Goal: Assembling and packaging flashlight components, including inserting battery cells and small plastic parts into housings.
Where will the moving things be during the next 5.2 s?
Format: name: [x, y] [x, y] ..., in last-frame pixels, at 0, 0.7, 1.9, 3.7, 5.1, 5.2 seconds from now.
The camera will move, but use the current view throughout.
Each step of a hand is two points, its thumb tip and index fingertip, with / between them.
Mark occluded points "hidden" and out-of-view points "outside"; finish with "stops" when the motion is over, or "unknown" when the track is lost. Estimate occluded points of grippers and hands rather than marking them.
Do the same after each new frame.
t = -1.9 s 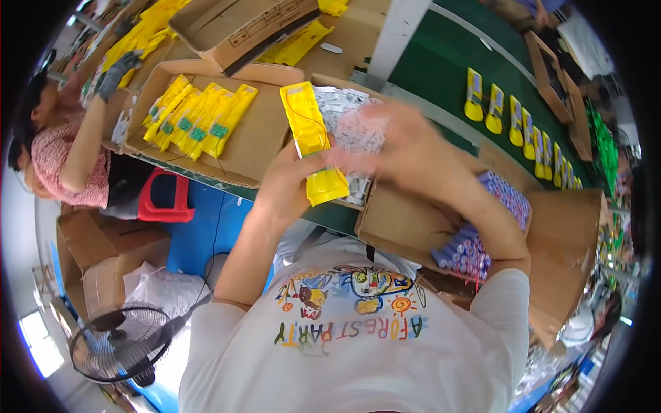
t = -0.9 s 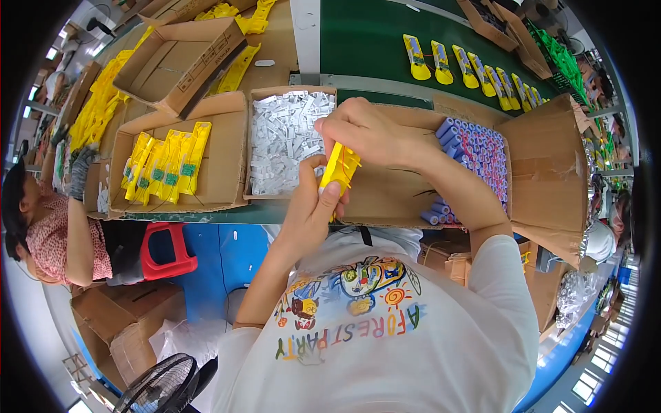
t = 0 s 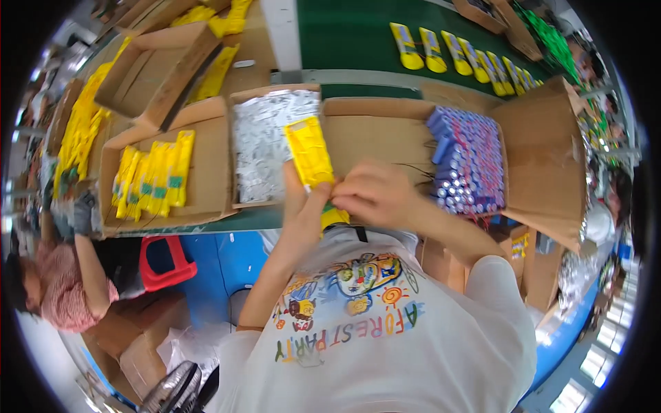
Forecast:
yellow flashlight housing: [315, 170] [342, 182] [246, 204] [334, 181] [403, 44] [403, 44]
yellow flashlight housing: [181, 167] [181, 167] [181, 167] [181, 167] [316, 159] [303, 167]
purple battery cell: hidden [410, 111] [241, 188] [328, 165] hidden hidden
left hand: [322, 181]/[311, 163] [355, 199]/[347, 167] [265, 213]/[249, 179] [335, 184]/[338, 158] [321, 172]/[300, 143] [317, 179]/[301, 154]
right hand: [347, 187]/[350, 182] [421, 131]/[418, 124] [307, 146]/[295, 143] [327, 131]/[319, 127] [334, 187]/[335, 183] [366, 157]/[366, 151]

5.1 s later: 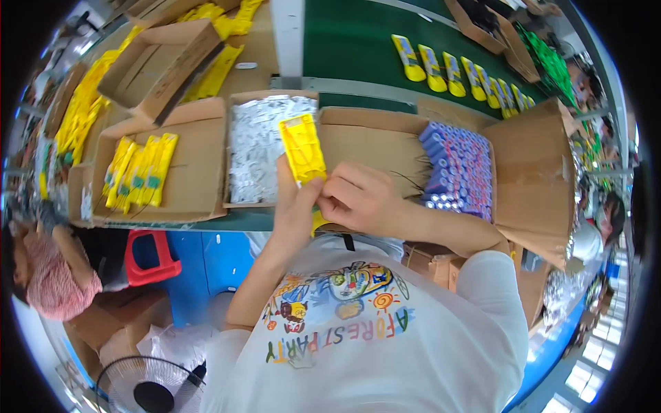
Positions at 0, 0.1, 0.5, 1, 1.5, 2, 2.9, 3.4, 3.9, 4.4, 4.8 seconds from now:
yellow flashlight housing: [308, 165] [295, 173] [329, 186] [320, 188] [275, 195] [241, 204] [266, 193] [355, 93] [396, 52] stops
yellow flashlight housing: [161, 169] [161, 169] [161, 169] [161, 169] [161, 169] [161, 169] [161, 169] [161, 169] [174, 167] [276, 171] [297, 166]
purple battery cell: hidden hidden [406, 122] [321, 167] [282, 187] [233, 187] [265, 180] [360, 73] hidden hidden hidden
left hand: [311, 178]/[294, 148] [308, 185]/[293, 159] [338, 204]/[331, 171] [335, 198]/[324, 158] [301, 206]/[286, 164] [242, 195]/[244, 182] [274, 190]/[267, 171] [239, 184]/[244, 165] [179, 170]/[185, 151] [293, 193]/[278, 150] [302, 182]/[291, 155]
right hand: [324, 194]/[325, 189] [357, 166]/[357, 160] [415, 145]/[412, 132] [352, 193]/[332, 187] [288, 175]/[261, 160] [263, 136]/[263, 132] [270, 163]/[272, 141] [358, 45]/[348, 40] [340, 62]/[334, 53] [302, 163]/[298, 161] [319, 198]/[316, 194]

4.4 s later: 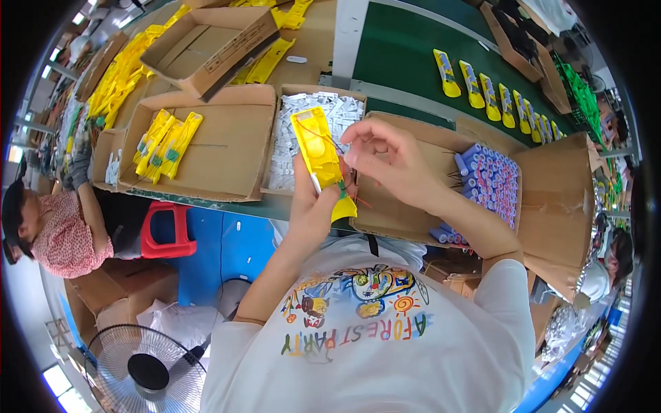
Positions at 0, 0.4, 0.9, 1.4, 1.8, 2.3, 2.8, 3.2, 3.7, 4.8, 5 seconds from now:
yellow flashlight housing: [323, 163] [342, 163] [365, 182] [362, 178] [274, 188] [300, 184] [332, 175] [443, 73] stops
yellow flashlight housing: [181, 145] [181, 145] [181, 145] [181, 145] [181, 145] [181, 145] [181, 145] [188, 135] [295, 155] [343, 158] [345, 169]
purple battery cell: hidden hidden [397, 171] [365, 170] [264, 174] [299, 170] [330, 163] [442, 62] hidden hidden hidden
left hand: [336, 187]/[328, 143] [345, 178]/[337, 151] [374, 201]/[367, 163] [377, 206]/[360, 157] [268, 190]/[270, 164] [305, 181]/[302, 167] [340, 183]/[335, 156] [179, 156]/[168, 138] [295, 145]/[306, 131] [336, 170]/[336, 149] [352, 189]/[351, 160]
right hand: [351, 159]/[347, 157] [359, 196]/[358, 191] [395, 169]/[397, 153] [338, 178]/[369, 140] [304, 139]/[293, 137] [302, 149]/[298, 133] [325, 130]/[318, 127] [442, 38]/[439, 35] [334, 166]/[322, 158] [358, 188]/[363, 184] [402, 190]/[407, 183]

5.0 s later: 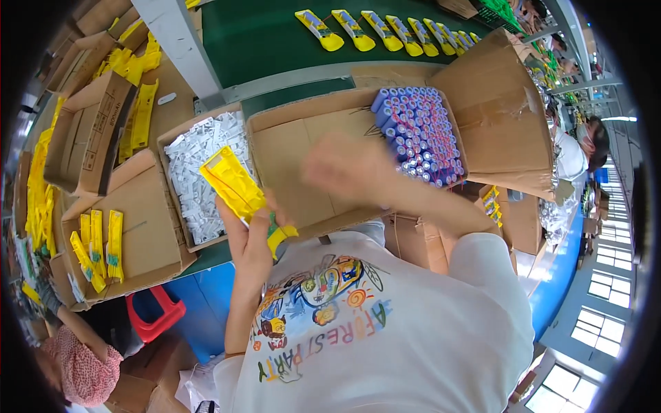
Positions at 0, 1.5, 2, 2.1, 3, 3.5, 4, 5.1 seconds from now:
yellow flashlight housing: [246, 198] [187, 277] [216, 245] [223, 241] [284, 30] [325, 29] stops
yellow flashlight housing: [115, 246] [115, 246] [115, 246] [115, 246] [126, 259] [152, 252] [361, 152] [359, 150]
purple battery cell: hidden [176, 266] [208, 230] [217, 225] [281, 21] hidden hidden hidden
left hand: [265, 210]/[251, 181] [205, 285]/[182, 250] [216, 235]/[216, 223] [225, 231]/[222, 219] [119, 275]/[103, 260] [159, 277]/[139, 218] [373, 171]/[363, 124] [359, 175]/[367, 161]
right hand: [320, 180]/[321, 172] [210, 193]/[203, 190] [205, 194]/[200, 186] [210, 205]/[205, 193] [288, 7]/[285, 7] [346, 193]/[335, 190] [387, 166]/[388, 160] [380, 167]/[379, 151]

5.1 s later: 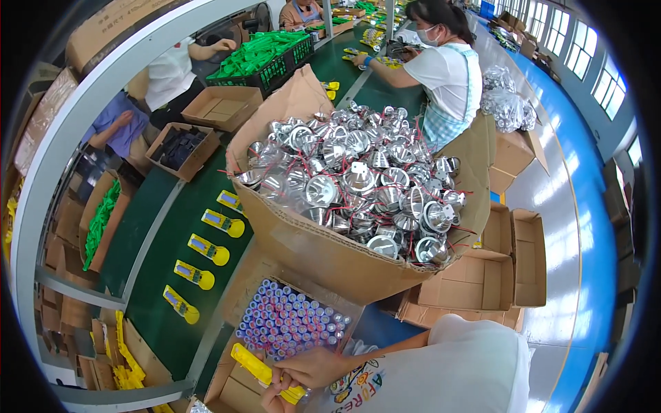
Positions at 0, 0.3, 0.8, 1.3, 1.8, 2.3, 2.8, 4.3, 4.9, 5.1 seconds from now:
yellow flashlight housing: [268, 374] [267, 375] [273, 377] [275, 383] [243, 403] outside outside [267, 411] outside outside
purple battery cell: hidden hidden hidden hidden hidden hidden hidden [230, 390] outside outside
left hand: [277, 393]/[277, 376] [285, 396]/[280, 382] [288, 382]/[269, 356] [289, 382]/[271, 358] [245, 408]/[237, 385] outside/[241, 397] outside/[235, 405] outside/[257, 399] outside outside
right hand: [288, 374]/[276, 368] [292, 370]/[280, 366] [296, 371]/[284, 365] [294, 365]/[286, 361] [301, 363]/[292, 359] [290, 406]/outside outside [258, 392]/[241, 400] outside [219, 408]/[215, 412]

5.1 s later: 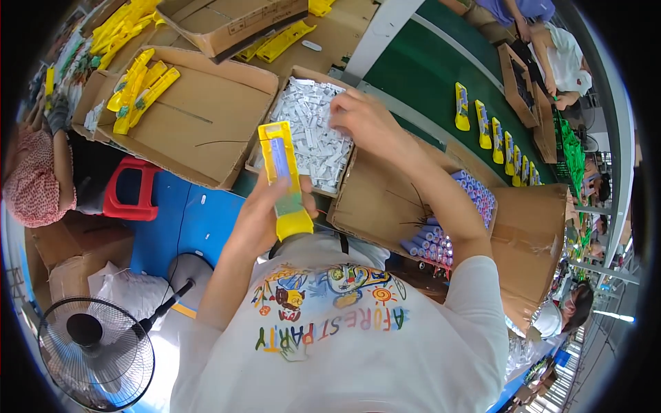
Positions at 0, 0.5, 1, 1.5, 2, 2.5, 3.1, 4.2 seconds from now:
yellow flashlight housing: [285, 181] [317, 181] [323, 191] [406, 111] [464, 104] stops
yellow flashlight housing: [148, 99] [148, 99] [148, 99] [148, 99] [148, 106] [288, 128] [349, 173] [355, 182]
purple battery cell: [280, 161] [317, 164] [325, 174] [414, 100] hidden hidden hidden hidden
small white plastic part: hidden [349, 130] [333, 145] hidden hidden hidden hidden hidden
left hand: [282, 178]/[288, 159] [324, 176]/[325, 165] [334, 190]/[333, 171] [285, 178]/[290, 135] [148, 119]/[131, 103] [253, 158]/[246, 126] [360, 188]/[363, 163] [363, 202]/[369, 185]
right hand: [341, 126]/[331, 120] [355, 137]/[350, 125] [346, 147]/[356, 143] [428, 74]/[422, 68] [460, 89]/[459, 77] [404, 218]/[404, 186] [388, 216]/[380, 201] [429, 197]/[435, 188]

